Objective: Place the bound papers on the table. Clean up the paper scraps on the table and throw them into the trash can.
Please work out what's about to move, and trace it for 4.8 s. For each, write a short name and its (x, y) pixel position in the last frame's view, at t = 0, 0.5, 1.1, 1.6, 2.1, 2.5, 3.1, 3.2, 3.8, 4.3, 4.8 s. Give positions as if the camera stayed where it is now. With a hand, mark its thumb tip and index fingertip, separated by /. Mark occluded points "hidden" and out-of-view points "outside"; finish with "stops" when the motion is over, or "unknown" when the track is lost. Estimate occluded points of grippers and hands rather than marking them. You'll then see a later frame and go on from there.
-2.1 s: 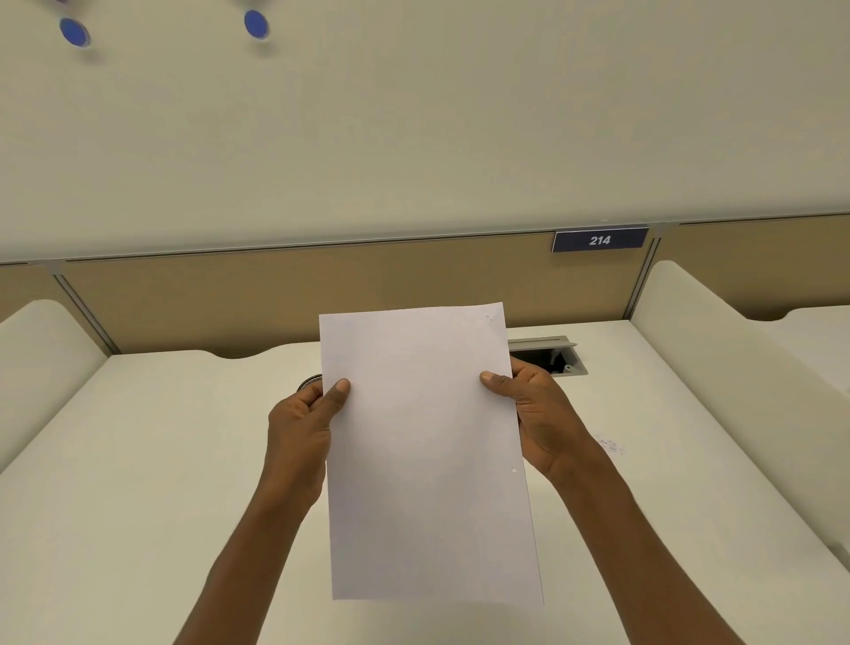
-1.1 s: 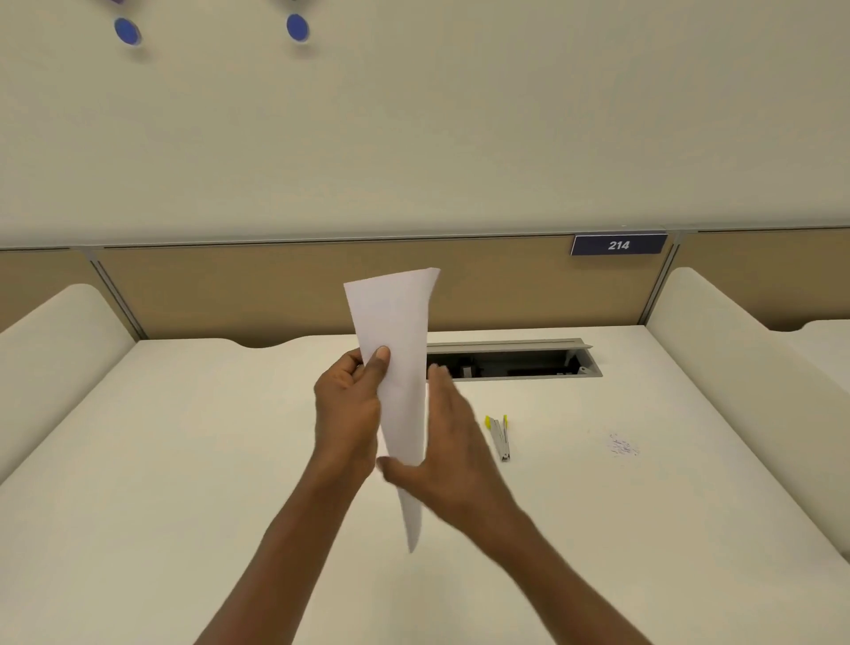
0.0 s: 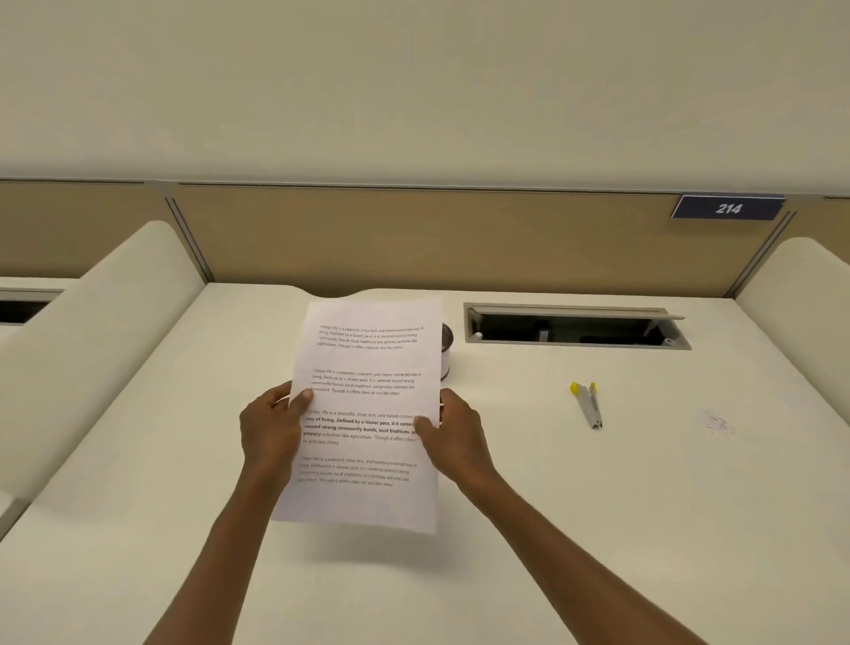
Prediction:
stapled white printed papers: (368, 411) (311, 446) (300, 438) stops
left hand: (310, 391)/(302, 384) (265, 426)/(256, 417) (276, 412)/(271, 394) (277, 409)/(273, 388) (277, 412)/(273, 390) (278, 401)/(265, 380) (397, 410)/(391, 383) (418, 424)/(413, 397) (471, 457)/(449, 430) stops
right hand: (421, 418)/(422, 411) (354, 449)/(366, 441) (337, 465)/(354, 434) (335, 471)/(356, 435) (338, 468)/(356, 429) (361, 436)/(372, 411) (521, 443)/(515, 440) (545, 448)/(540, 445) (541, 470)/(540, 468) (557, 471)/(546, 475) (494, 400)/(492, 405)

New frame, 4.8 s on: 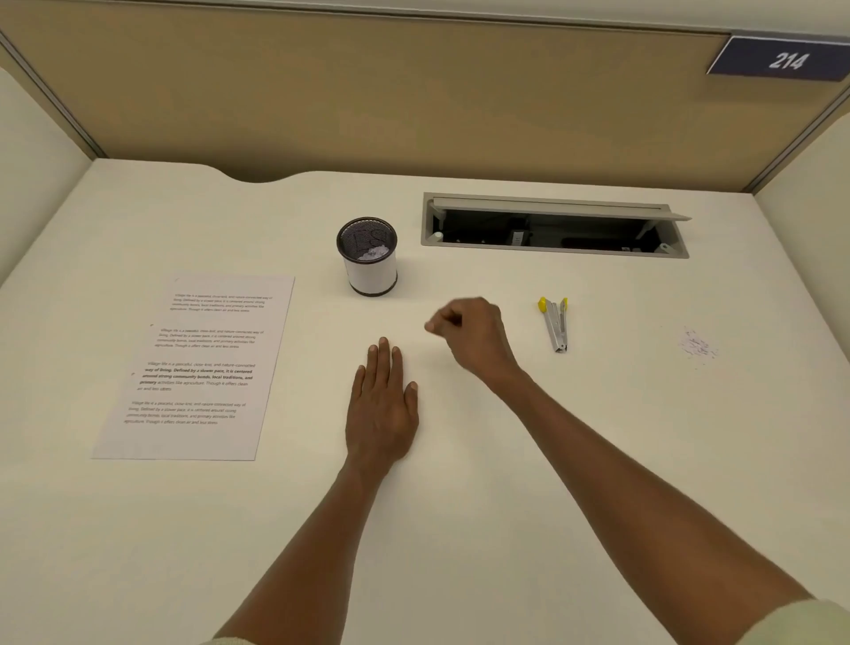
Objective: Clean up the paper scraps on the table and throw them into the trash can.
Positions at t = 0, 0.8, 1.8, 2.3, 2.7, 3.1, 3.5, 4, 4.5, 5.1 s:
bunch of white paper scraps: (697, 346) (697, 346) (697, 346) (697, 346) (697, 346) (691, 344) (692, 343) (701, 341) (636, 292) (441, 230)
left hand: (406, 384)/(389, 351) (406, 383)/(392, 350) (432, 381)/(417, 347) (476, 388)/(448, 355) (476, 388)/(448, 354) (475, 388)/(447, 355) (475, 388)/(449, 355) (476, 389)/(448, 354) (438, 366)/(401, 334) (423, 364)/(385, 331)
right hand: (437, 324)/(434, 330) (387, 234)/(380, 238) (550, 348)/(539, 346) (677, 360)/(673, 352) (691, 355)/(722, 345) (702, 350)/(692, 348) (711, 347)/(698, 349) (702, 342)/(706, 339) (642, 294)/(641, 287) (443, 233)/(440, 229)

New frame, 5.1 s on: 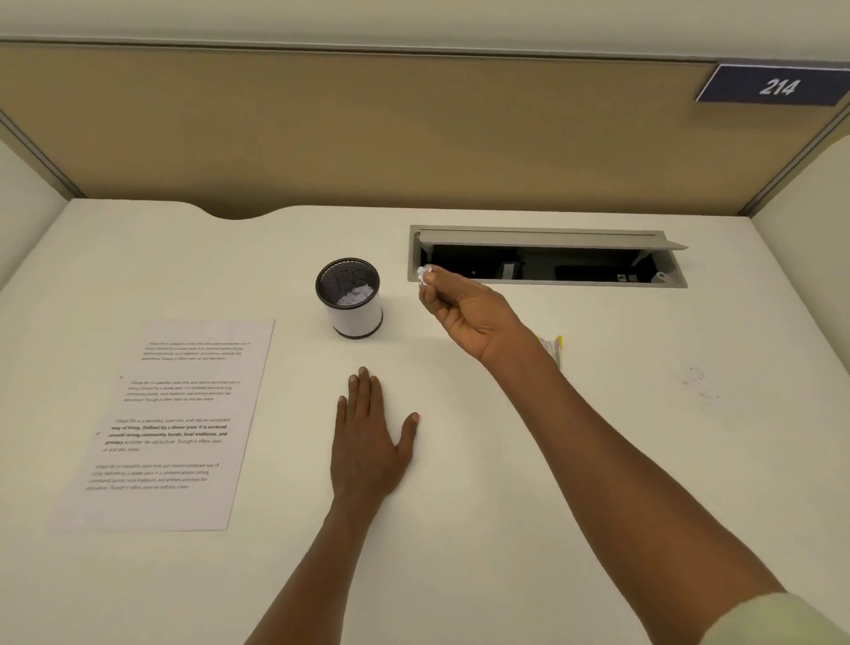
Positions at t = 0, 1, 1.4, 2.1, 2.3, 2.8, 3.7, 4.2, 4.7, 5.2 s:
bunch of white paper scraps: (424, 274) (353, 277) (357, 296) (357, 296) (357, 296) hidden hidden hidden hidden hidden
left hand: (410, 414)/(370, 378) (409, 414)/(369, 379) (409, 413)/(370, 377) (414, 415)/(371, 379) (417, 418)/(371, 380) (483, 415)/(431, 378) stops
right hand: (425, 279)/(422, 274) (370, 273)/(350, 279) (368, 276)/(350, 280) (394, 280)/(398, 268) (452, 305)/(453, 292) (641, 375)/(633, 361) (741, 400)/(736, 396) (713, 376)/(703, 367) (666, 384)/(667, 382) (705, 390)/(692, 389)

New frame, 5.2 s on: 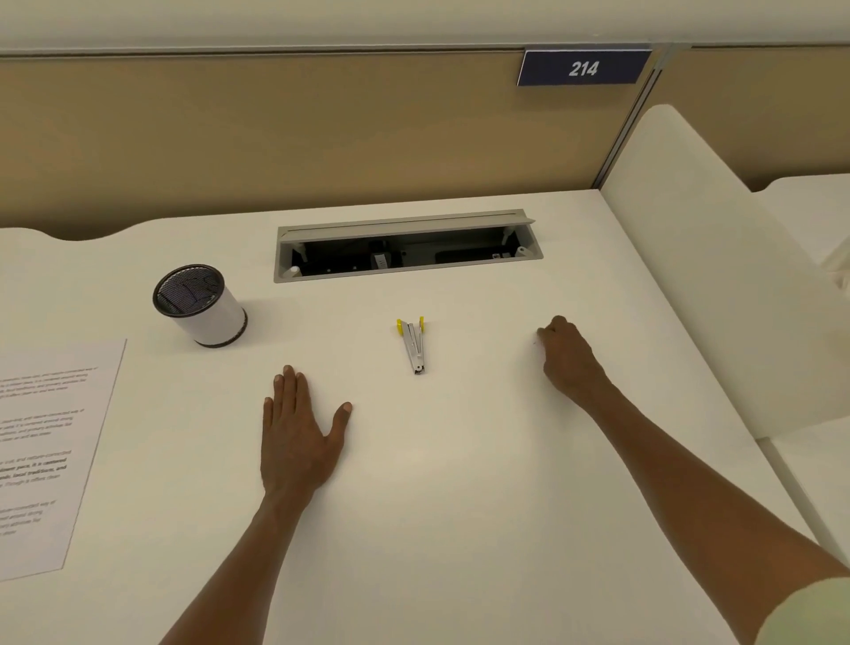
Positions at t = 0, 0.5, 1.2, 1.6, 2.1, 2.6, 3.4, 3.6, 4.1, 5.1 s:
pinch of white paper scraps: (548, 343) (548, 343) (550, 345) (551, 346) (564, 334) (474, 298) (226, 255) (196, 268) (191, 288) (198, 304)
left hand: (342, 406)/(292, 377) (342, 406)/(293, 378) (342, 406)/(294, 379) (341, 406)/(293, 378) (342, 407)/(294, 378) (310, 400)/(255, 370) stops
right hand: (557, 348)/(548, 349) (575, 380)/(555, 380) (545, 351)/(554, 364) (558, 350)/(550, 346) (559, 335)/(566, 330) (479, 305)/(474, 294) (226, 259)/(222, 252) (196, 269)/(196, 265) (207, 267)/(202, 272) (195, 279)/(187, 286)

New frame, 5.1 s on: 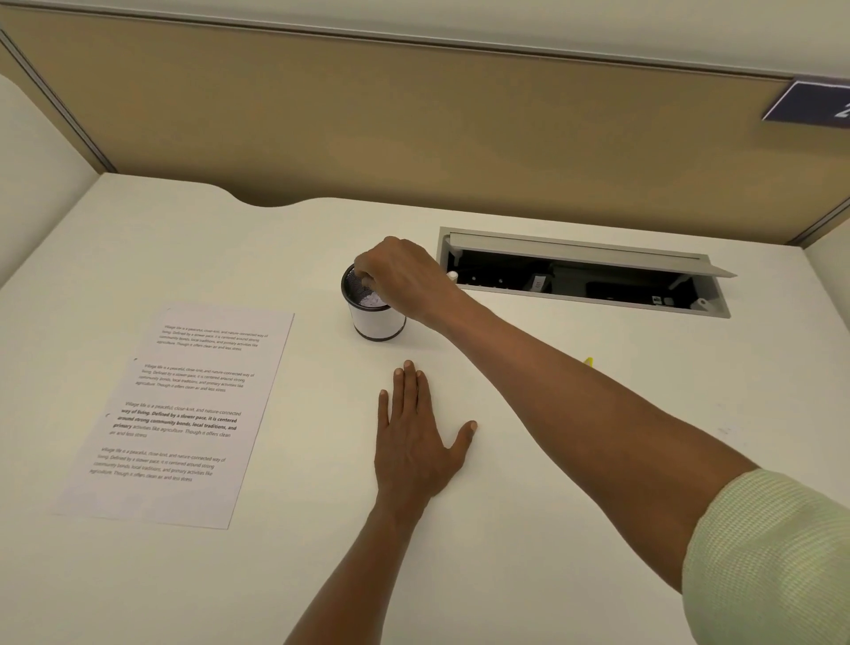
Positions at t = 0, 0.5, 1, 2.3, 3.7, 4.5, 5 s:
tiny white paper scraps: (724, 431) (724, 431) (724, 431) (724, 431) (724, 431) (705, 433) (694, 434)
right hand: (390, 276)/(385, 283) (443, 294)/(439, 283) (732, 439)/(715, 422) (751, 430)/(799, 424) (695, 462)/(750, 448) (721, 443)/(733, 463) (721, 450)/(708, 452)

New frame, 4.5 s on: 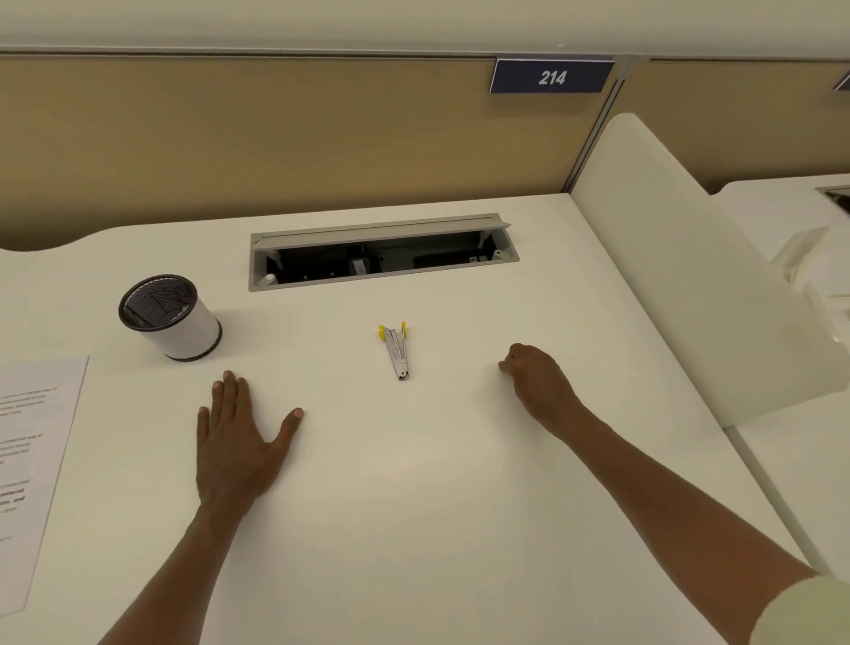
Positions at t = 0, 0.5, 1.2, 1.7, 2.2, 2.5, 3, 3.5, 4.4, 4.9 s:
tiny white paper scraps: (507, 361) (505, 363) (476, 333) (271, 292) (174, 303) (181, 316) (181, 316) (181, 316) hidden hidden
right hand: (513, 363)/(523, 376) (522, 369)/(514, 374) (481, 342)/(475, 330) (266, 299)/(259, 290) (171, 289)/(163, 294) (171, 291)/(170, 292) (179, 288)/(178, 295) (181, 273)/(174, 270) (491, 392)/(551, 380) (504, 372)/(522, 350)

